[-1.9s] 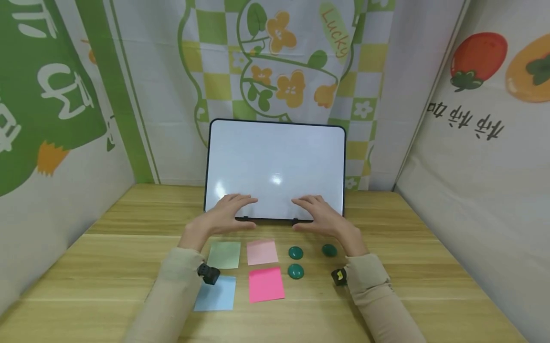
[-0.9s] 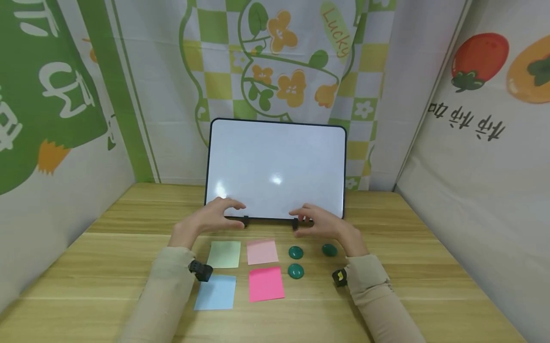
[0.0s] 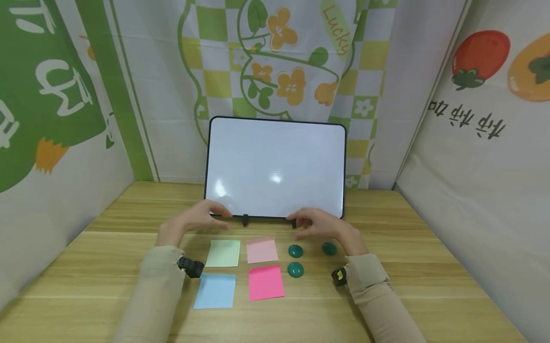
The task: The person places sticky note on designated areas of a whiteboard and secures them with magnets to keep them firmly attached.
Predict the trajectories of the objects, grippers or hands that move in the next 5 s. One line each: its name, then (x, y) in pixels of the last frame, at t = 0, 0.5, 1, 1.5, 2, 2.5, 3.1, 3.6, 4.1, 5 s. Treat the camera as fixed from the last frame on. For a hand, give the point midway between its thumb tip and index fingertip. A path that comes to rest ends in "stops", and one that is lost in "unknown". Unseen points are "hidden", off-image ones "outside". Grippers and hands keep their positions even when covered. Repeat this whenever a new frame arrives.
left hand: (225, 221) (219, 224) (215, 230) (212, 235) (208, 240) (207, 239) stops
right hand: (284, 227) (282, 231) (282, 231) (282, 232) (283, 236) (283, 237) (283, 240) (286, 247) stops

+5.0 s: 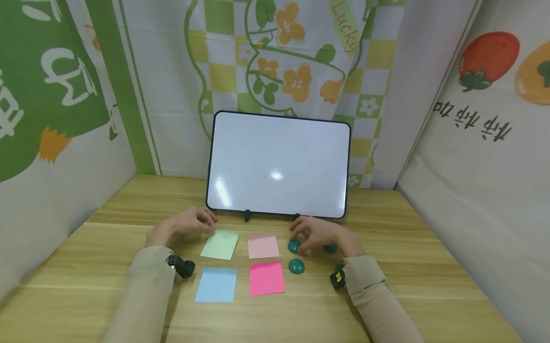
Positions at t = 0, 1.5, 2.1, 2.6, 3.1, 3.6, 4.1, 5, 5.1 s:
light green sticky note: (220, 245) (227, 225) (230, 218) (237, 210) (239, 197) (241, 187) (243, 181) (237, 176) (236, 177)
round green magnet: (295, 246) (289, 215) (287, 205) (281, 199) (277, 192) (265, 187) (259, 182) (245, 169) (243, 168)
left hand: (209, 230) (212, 211) (215, 205) (219, 198) (222, 185) (223, 177) (228, 170) (223, 165) (222, 166)
right hand: (286, 246) (282, 215) (280, 206) (274, 200) (270, 193) (258, 189) (252, 183) (238, 169) (237, 168)

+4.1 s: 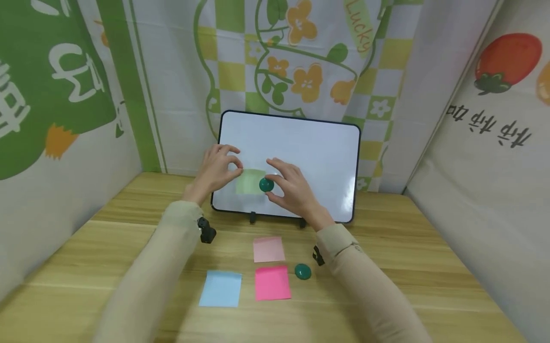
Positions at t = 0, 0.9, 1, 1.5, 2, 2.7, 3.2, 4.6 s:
light green sticky note: (250, 182) (244, 177) (243, 178) (239, 178) (238, 177) (240, 179) stops
round green magnet: (266, 184) (252, 169) (250, 169) stops
right hand: (260, 185) (245, 170) (245, 169) (240, 166) (238, 165) (240, 167) (238, 168) (249, 182)

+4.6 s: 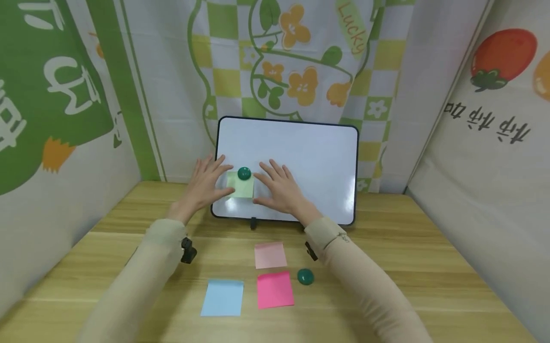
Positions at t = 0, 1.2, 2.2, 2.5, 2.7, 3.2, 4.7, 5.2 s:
left hand: (227, 178) (225, 194) (226, 220) (226, 229) (227, 230) (227, 242) (211, 277) (209, 273)
right hand: (247, 187) (266, 204) (284, 227) (288, 236) (289, 240) (293, 255) (299, 275) (301, 275)

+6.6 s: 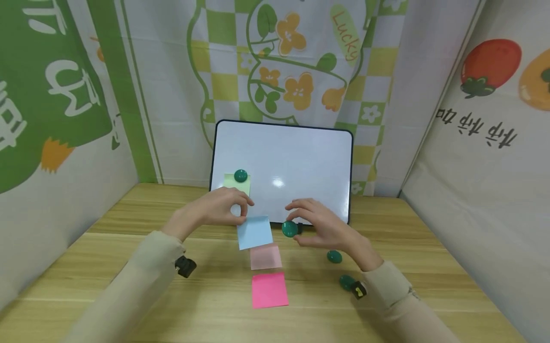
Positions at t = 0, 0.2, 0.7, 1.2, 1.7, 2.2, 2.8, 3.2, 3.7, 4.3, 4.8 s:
light blue sticky note: (254, 232) (257, 224) (264, 208) (267, 195) (267, 191) (267, 188) stops
round green magnet: (290, 229) (288, 223) (284, 210) (284, 194) (280, 186) (276, 182) (272, 179) (272, 178) stops
left hand: (236, 219) (240, 211) (249, 196) (252, 186) (254, 180) (254, 177) stops
right hand: (284, 229) (283, 223) (279, 210) (278, 195) (274, 188) (271, 182) (267, 180) stops

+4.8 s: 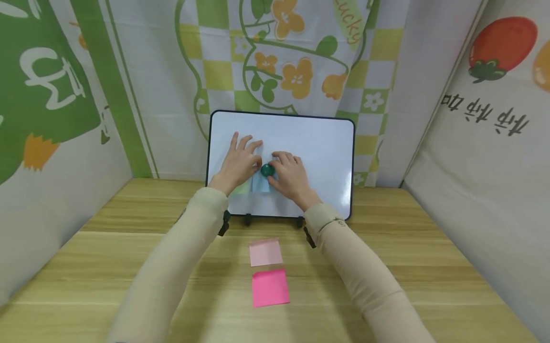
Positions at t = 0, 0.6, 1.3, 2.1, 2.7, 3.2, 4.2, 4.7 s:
left hand: (253, 167) (252, 166) (254, 168) (254, 174) (255, 183) unknown
right hand: (262, 170) (263, 170) (263, 173) (266, 181) (271, 188) (276, 197) (287, 205) (294, 210)

